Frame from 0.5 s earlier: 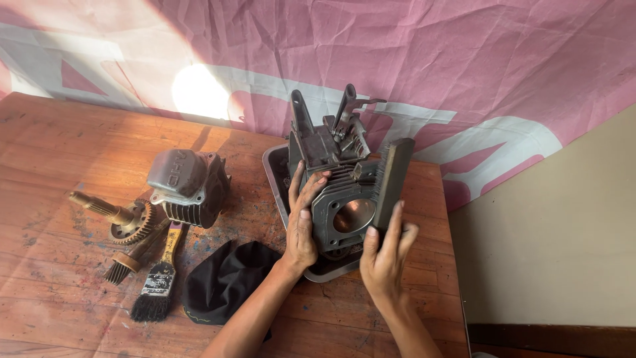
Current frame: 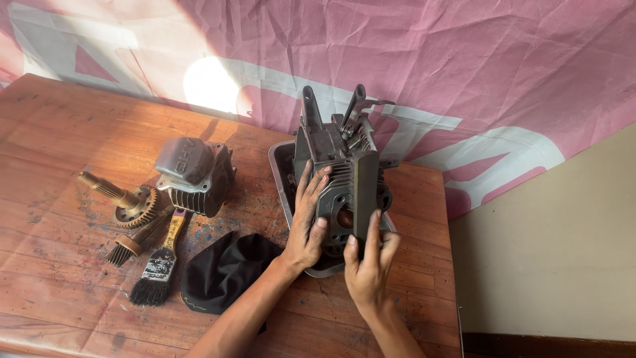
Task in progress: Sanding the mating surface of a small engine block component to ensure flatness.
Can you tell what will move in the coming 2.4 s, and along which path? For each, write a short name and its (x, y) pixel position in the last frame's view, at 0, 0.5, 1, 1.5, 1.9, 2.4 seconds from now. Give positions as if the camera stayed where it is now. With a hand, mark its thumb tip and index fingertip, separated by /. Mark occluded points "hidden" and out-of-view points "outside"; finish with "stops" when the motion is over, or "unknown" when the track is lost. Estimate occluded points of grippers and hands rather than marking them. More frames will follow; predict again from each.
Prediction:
dark long-handled wire brush: (365, 204) (345, 219) (377, 214) (384, 219) (377, 229) (386, 229)
left hand: (325, 220)/(329, 177) (313, 216)/(326, 177) (316, 218)/(328, 180) (324, 219)/(333, 179) (342, 230)/(333, 183) (358, 243)/(334, 185)
right hand: (347, 239)/(367, 218) (337, 250)/(353, 227) (363, 237)/(388, 220) (363, 239)/(392, 221) (362, 246)/(388, 229) (366, 245)/(392, 230)

